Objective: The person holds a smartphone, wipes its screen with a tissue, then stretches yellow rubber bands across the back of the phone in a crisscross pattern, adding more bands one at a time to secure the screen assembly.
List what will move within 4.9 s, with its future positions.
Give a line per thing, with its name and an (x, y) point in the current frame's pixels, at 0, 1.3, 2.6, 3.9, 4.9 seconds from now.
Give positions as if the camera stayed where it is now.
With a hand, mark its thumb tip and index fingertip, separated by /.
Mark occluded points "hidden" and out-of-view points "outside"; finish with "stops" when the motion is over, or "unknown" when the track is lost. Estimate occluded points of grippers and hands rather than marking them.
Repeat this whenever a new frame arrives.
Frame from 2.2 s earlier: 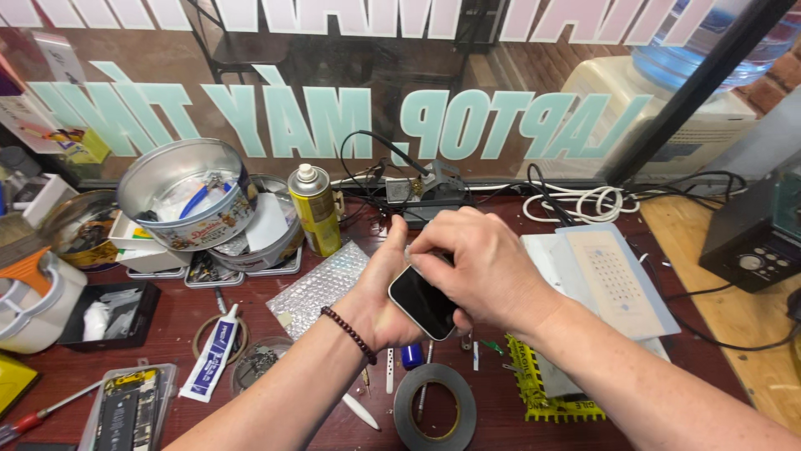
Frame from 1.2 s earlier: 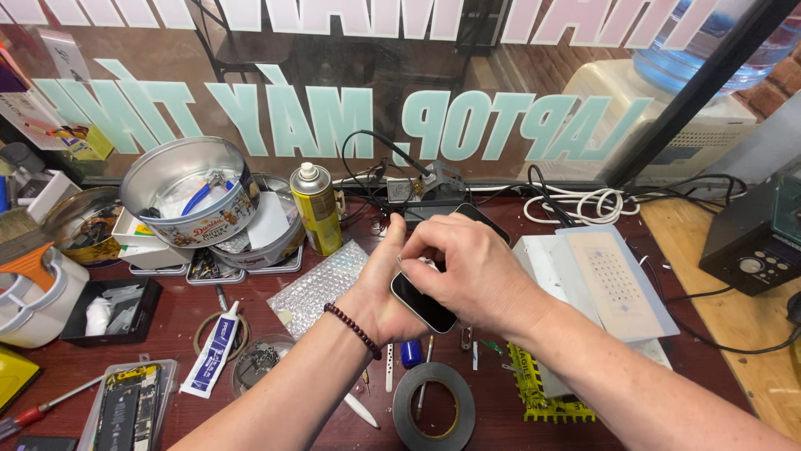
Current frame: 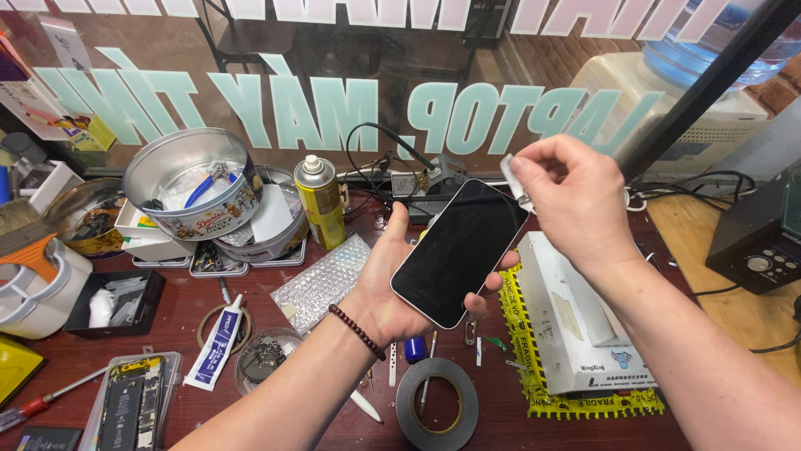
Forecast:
smartphone with black screen and pale frame: (458, 253) (443, 259) (133, 343) outside outside
small white tissue: (514, 179) (465, 193) hidden hidden hidden
left hand: (392, 196)/(500, 215) (421, 205)/(482, 228) (71, 328)/(155, 303) outside outside
right hand: (520, 165)/(523, 166) (467, 194)/(467, 189) (254, 293)/(260, 292) outside outside

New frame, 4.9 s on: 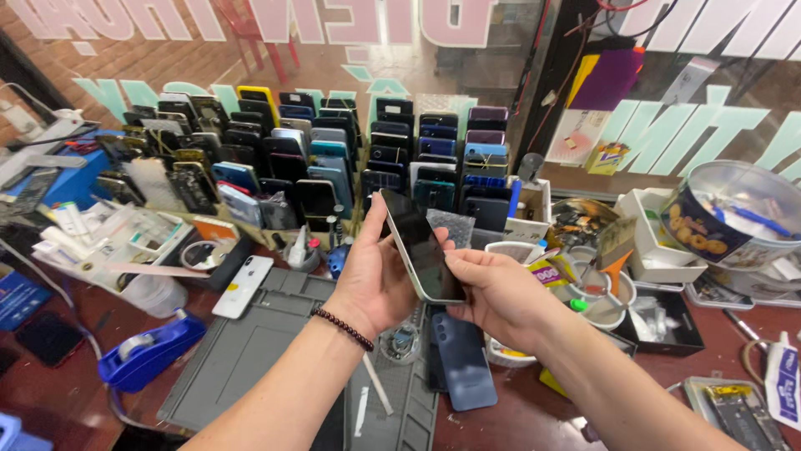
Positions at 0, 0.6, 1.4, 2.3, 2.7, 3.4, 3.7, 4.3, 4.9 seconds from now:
smartphone with black screen and pale frame: (421, 247) (300, 255) outside outside outside outside outside (129, 217) (529, 399)
coiled black cable: hidden hidden hidden (120, 249) (74, 198) (88, 212) (88, 212) (88, 212) hidden
bunch of yellow rubber bands: hidden hidden hidden (59, 248) (59, 248) (110, 264) (70, 242) (125, 189) (581, 389)
left hand: (371, 197)/(427, 229) (244, 206)/(302, 228) outside outside outside outside outside (112, 181)/(136, 190) (509, 318)/(560, 362)
right hand: (451, 254)/(439, 263) (335, 261)/(324, 270) (107, 225)/(113, 227) (90, 240)/(98, 237) (48, 190)/(52, 184) (138, 260)/(141, 260) (96, 244)/(99, 247) (161, 192)/(159, 198) (590, 382)/(580, 391)

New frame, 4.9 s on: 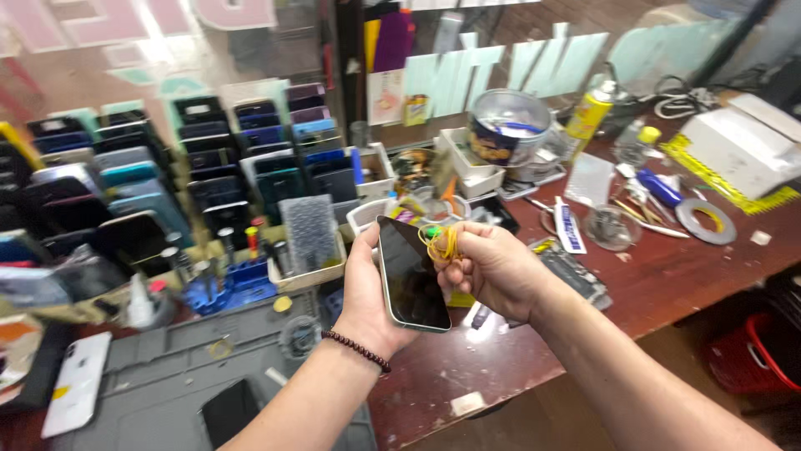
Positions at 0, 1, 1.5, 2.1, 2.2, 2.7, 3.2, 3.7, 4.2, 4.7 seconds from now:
smartphone with black screen and pale frame: (413, 274) (535, 196) (553, 169) (655, 130) (666, 121) (690, 114) (695, 106) (684, 105) (615, 97) (620, 100)
bunch of yellow rubber bands: (442, 244) (540, 203) (526, 199) hidden hidden hidden hidden hidden (519, 205) (519, 205)
yellow rubber band: hidden hidden hidden (603, 107) (627, 87) (662, 74) (670, 72) (677, 68) (649, 86) (620, 100)
left hand: (376, 222)/(423, 234) (503, 168)/(539, 170) (527, 145)/(549, 146) (648, 111)/(649, 111) (661, 100)/(665, 104) (682, 72)/(682, 85) (698, 59)/(671, 82) (686, 57)/(658, 81) (583, 67)/(607, 73) (611, 70)/(620, 75)
right hand: (447, 241)/(443, 251) (537, 198)/(538, 204) (531, 192)/(533, 196) (612, 102)/(605, 108) (636, 81)/(627, 87) (673, 71)/(662, 79) (680, 73)/(673, 76) (687, 81)/(679, 81) (698, 110)/(693, 105) (657, 105)/(641, 116)

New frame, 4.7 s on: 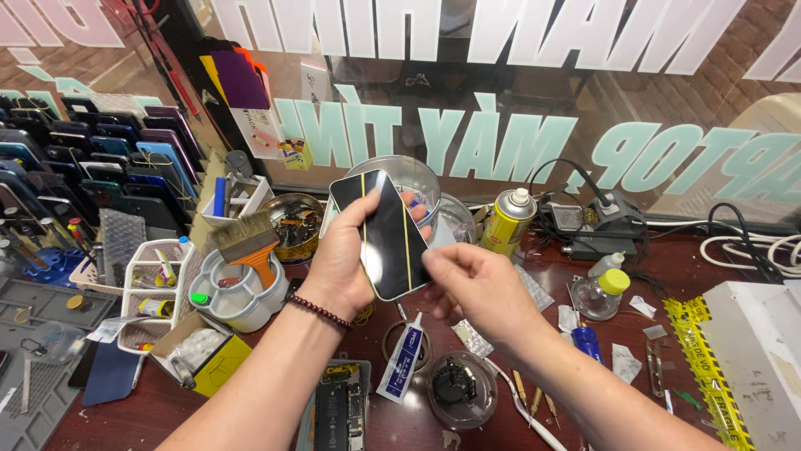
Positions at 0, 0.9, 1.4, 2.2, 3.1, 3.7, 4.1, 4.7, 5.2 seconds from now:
smartphone with black screen and pale frame: (384, 234) (435, 231) (431, 256) (279, 288) (325, 292) (385, 299) (374, 311) (373, 322) (369, 321)
yellow rubber band: (386, 234) (435, 231) (432, 256) (279, 288) (326, 292) (385, 299) (374, 311) (373, 322) (369, 321)
yellow rubber band: hidden hidden hidden hidden (379, 243) (407, 215) (401, 229) (375, 235) (368, 255)
left hand: (370, 186)/(406, 196) (388, 217)/(425, 226) (408, 262)/(421, 260) (237, 255)/(292, 253) (300, 243)/(346, 258) (373, 256)/(394, 251) (365, 262)/(383, 251) (373, 269)/(379, 245) (374, 273)/(379, 258)
right hand: (432, 264)/(424, 269) (464, 268)/(457, 280) (459, 291)/(454, 302) (385, 303)/(386, 295) (387, 239)/(388, 247) (416, 216)/(417, 211) (404, 232)/(409, 231) (380, 226)/(384, 231) (376, 245)/(379, 257)

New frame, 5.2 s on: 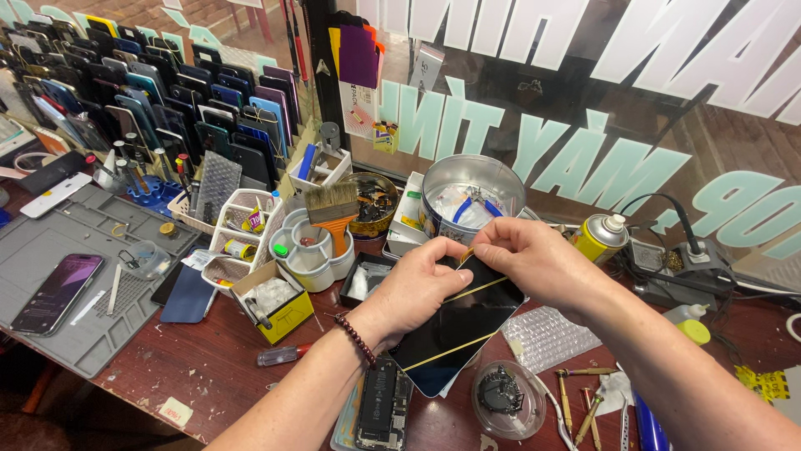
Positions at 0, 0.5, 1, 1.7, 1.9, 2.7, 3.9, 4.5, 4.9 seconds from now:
smartphone with black screen and pale frame: (454, 321) (456, 318) (425, 236) (458, 262) (466, 275) (469, 286) (472, 297) (486, 246) (475, 251)
yellow rubber band: (454, 321) (456, 318) (427, 236) (458, 262) (466, 275) (469, 286) (472, 297) (486, 246) (475, 251)
yellow rubber band: (466, 257) (462, 255) (431, 231) (458, 255) (466, 266) (469, 277) (471, 288) (486, 240) (475, 245)
left hand: (471, 275)/(475, 262) (465, 278)/(465, 265) (414, 201)/(415, 192) (425, 210)/(439, 213) (446, 221)/(448, 217) (450, 225)/(456, 226) (446, 226)/(450, 243) (462, 273)/(472, 281) (457, 273)/(462, 282)
right hand: (477, 249)/(475, 261) (476, 246)/(474, 255) (472, 306)/(471, 295) (490, 286)/(484, 266) (512, 234)/(497, 237) (504, 234)/(497, 243) (491, 250)/(491, 256) (534, 227)/(512, 254) (497, 276)/(498, 294)

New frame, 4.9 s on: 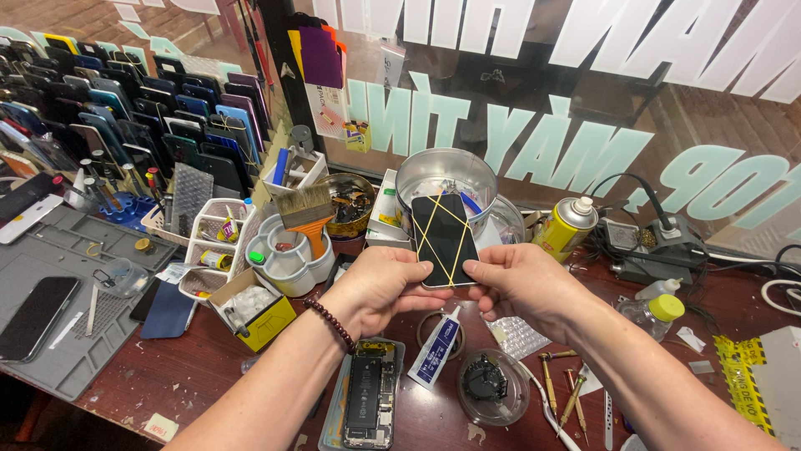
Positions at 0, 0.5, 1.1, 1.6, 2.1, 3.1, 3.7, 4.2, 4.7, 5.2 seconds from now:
smartphone with black screen and pale frame: (444, 241) (413, 224) (333, 238) (345, 234) (361, 241) (387, 276) (398, 284) (350, 284) (350, 276) (363, 283)
bunch of yellow rubber bands: (403, 291) (403, 291) (403, 291) (401, 286) (416, 262) (430, 199) (409, 212) (401, 286) stops
yellow rubber band: (444, 241) (413, 224) (333, 238) (345, 234) (361, 241) (387, 276) (398, 284) (350, 284) (350, 276) (363, 283)
yellow rubber band: (444, 234) (413, 218) (332, 233) (344, 228) (361, 235) (388, 268) (399, 276) (350, 277) (351, 269) (365, 275)
yellow rubber band: hidden hidden hidden hidden hidden hidden hidden (418, 286) (426, 275) (419, 246)
left hand: (429, 264)/(435, 273) (362, 189)/(421, 215) (285, 205)/(348, 214) (301, 201)/(365, 207) (324, 197)/(383, 209) (363, 210)/(422, 234) (381, 220)/(433, 250) (337, 238)/(372, 256) (327, 221)/(372, 247) (342, 220)/(396, 248)
right hand: (467, 264)/(469, 282) (442, 252)/(441, 271) (412, 286)/(407, 275) (404, 284)/(406, 280) (422, 258)/(426, 259) (437, 203)/(436, 207) (418, 217)/(419, 222) (424, 281)/(427, 283) (427, 272)/(426, 279) (430, 245)/(430, 250)

